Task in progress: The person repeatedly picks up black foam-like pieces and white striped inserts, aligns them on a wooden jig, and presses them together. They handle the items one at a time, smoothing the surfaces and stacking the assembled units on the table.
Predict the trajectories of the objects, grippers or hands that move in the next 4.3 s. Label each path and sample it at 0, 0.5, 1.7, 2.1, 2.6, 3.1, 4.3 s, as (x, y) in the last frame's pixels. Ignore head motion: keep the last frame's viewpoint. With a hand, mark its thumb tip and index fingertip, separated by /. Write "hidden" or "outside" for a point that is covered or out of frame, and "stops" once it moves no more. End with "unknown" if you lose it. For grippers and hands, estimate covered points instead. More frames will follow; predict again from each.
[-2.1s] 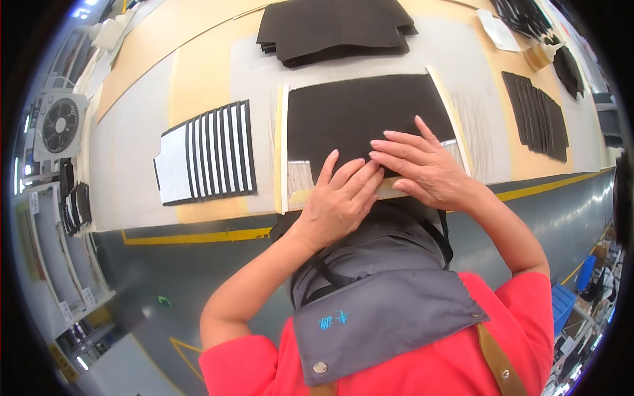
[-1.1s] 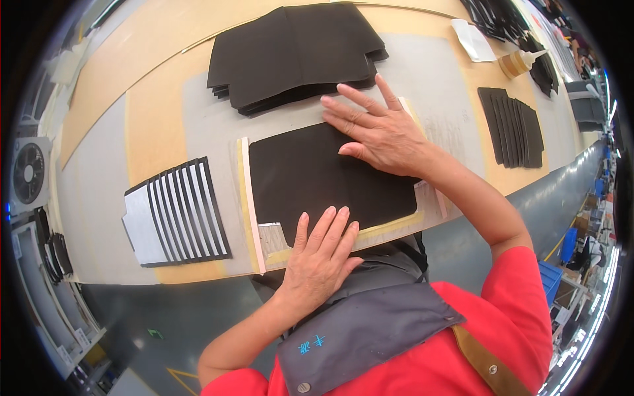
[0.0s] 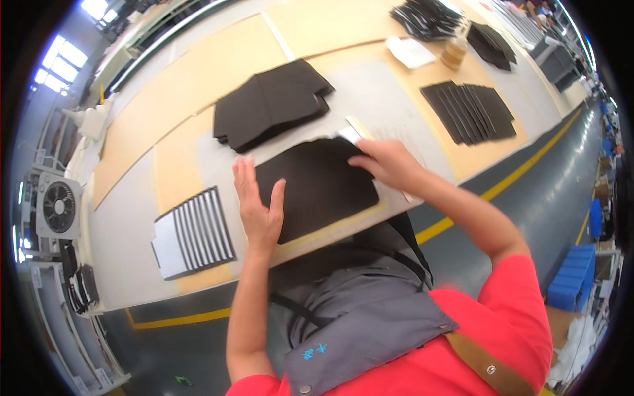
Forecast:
wide joined black panel: (312, 186) (257, 96) (273, 104) stops
black notched half piece: (496, 112) (496, 112) (491, 113) (499, 101) (388, 123) (344, 170) (342, 168)
left hand: (281, 183)/(248, 157) (214, 123)/(211, 120) (495, 134)/(563, 255) (354, 169)/(418, 179) (298, 189)/(298, 172) (346, 184)/(347, 161) (344, 182)/(346, 159)
right hand: (354, 164)/(360, 154) (307, 68)/(306, 72) (496, 112)/(504, 113) (518, 101)/(523, 101) (428, 119)/(424, 107) (378, 185)/(375, 162) (399, 172)/(391, 164)

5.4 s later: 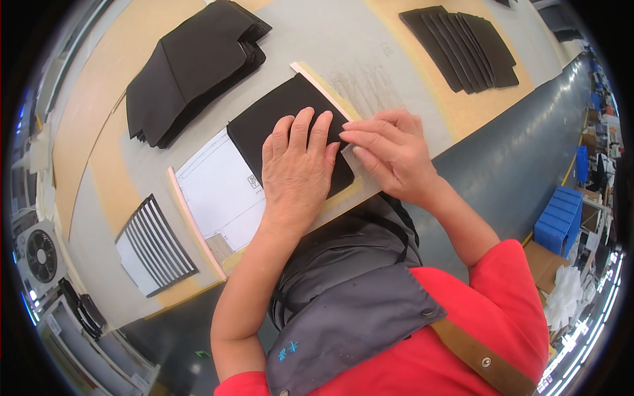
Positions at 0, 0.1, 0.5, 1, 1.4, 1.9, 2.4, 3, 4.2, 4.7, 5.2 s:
right hand: (358, 150)/(348, 136) (357, 153)/(346, 140) (362, 151)/(352, 138) (368, 148)/(358, 137) (356, 158)/(346, 142) (357, 160)/(344, 142) (376, 139)/(365, 128) (373, 138)/(362, 128) (368, 139)/(349, 114) (318, 174)/(295, 160) (304, 191)/(280, 180)

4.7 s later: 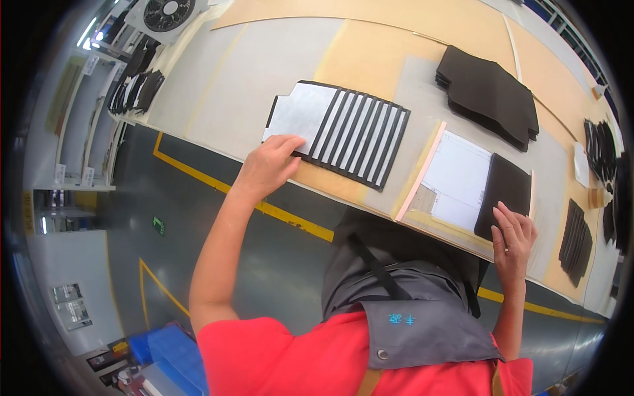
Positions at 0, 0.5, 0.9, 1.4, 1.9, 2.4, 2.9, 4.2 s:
black half piece with white backing: (298, 118) (303, 112) (308, 47) (456, 193) (471, 266) (459, 197) (449, 172) (449, 172)
left hand: (294, 158)/(300, 140) (281, 137)/(282, 125) (269, 77)/(275, 63) (487, 291)/(471, 77) (466, 253)/(468, 239) (450, 200)/(450, 171) (447, 167)/(444, 152) (448, 165)/(444, 157)
right hand: (495, 229)/(497, 211) (486, 229)/(487, 210) (497, 206)/(502, 177) (475, 221)/(478, 203) (488, 263)/(501, 240) (496, 228)/(515, 203) (484, 240)/(494, 217) (481, 242)/(490, 217)

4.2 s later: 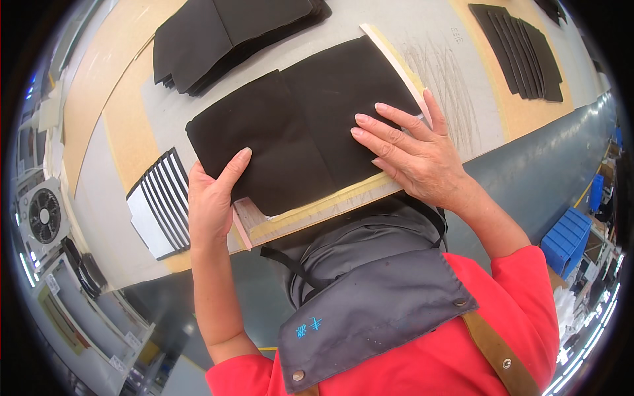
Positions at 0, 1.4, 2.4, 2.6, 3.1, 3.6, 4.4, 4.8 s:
black half piece with white backing: (263, 144) (262, 144) (251, 147) (253, 150) (258, 155) stops
left hand: (244, 150)/(243, 138) (245, 150)/(244, 139) (253, 147)/(252, 138) (253, 148)/(253, 140) (236, 164)/(228, 146) (239, 162)/(226, 147) (239, 167)/(206, 145) (239, 163)/(208, 140)
right hand: (377, 162)/(358, 135) (381, 159)/(357, 133) (337, 201)/(308, 170) (339, 199)/(311, 166) (347, 189)/(316, 161) stops

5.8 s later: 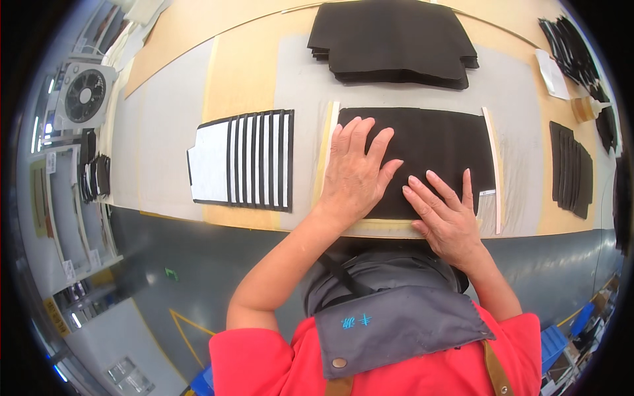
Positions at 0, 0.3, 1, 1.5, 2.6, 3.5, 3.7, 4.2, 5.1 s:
black notched half piece: (453, 158) (453, 158) (453, 158) (453, 158) (453, 158) (453, 158) (453, 158) (453, 158) (449, 184)
left hand: (393, 161)/(391, 128) (406, 162)/(414, 134) (413, 153)/(419, 129) (417, 153)/(419, 126) (395, 190)/(392, 156) (399, 180)/(410, 134) (407, 144)/(418, 113) (414, 163)/(417, 121) (376, 153)/(339, 106)
right hand: (415, 224)/(406, 190) (408, 227)/(402, 191) (441, 209)/(415, 192) (438, 220)/(414, 209) (452, 375)/(433, 360) (427, 150)/(413, 120) (425, 192)/(407, 164) (460, 145)/(463, 124) (461, 161)/(468, 149)

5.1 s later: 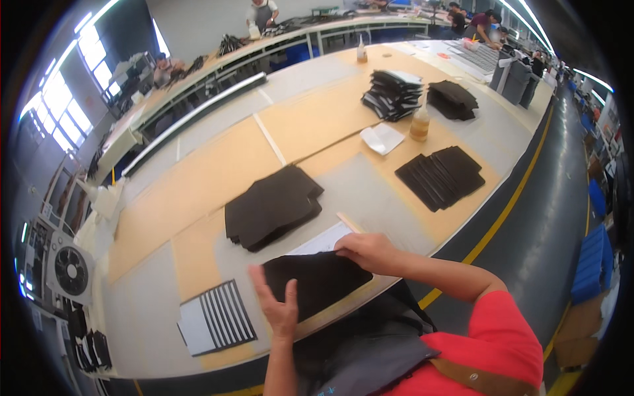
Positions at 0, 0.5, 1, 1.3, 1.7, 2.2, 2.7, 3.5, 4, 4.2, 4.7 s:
black notched half piece: (342, 272) (291, 188) (293, 195) stops
black half piece with white backing: (295, 287) (241, 215) (253, 218) stops
black notched half piece: (463, 170) (463, 170) (463, 170) (459, 174) (463, 168) (458, 178) (337, 255) stops
left hand: (293, 283)/(257, 265) (229, 223)/(226, 220) (320, 311)/(416, 271) (380, 313)/(436, 303) (439, 203)/(445, 190) (446, 214)/(428, 196) (321, 267)/(298, 250) (347, 261)/(351, 244) stops
right hand: (339, 255)/(339, 246) (298, 173)/(299, 173) (417, 159)/(421, 151) (468, 172)/(477, 167) (477, 165)/(483, 165) (493, 171)/(493, 159) (364, 251)/(360, 237) (393, 256)/(388, 244) (384, 271)/(376, 260) (382, 273)/(374, 261) (385, 265)/(378, 254)

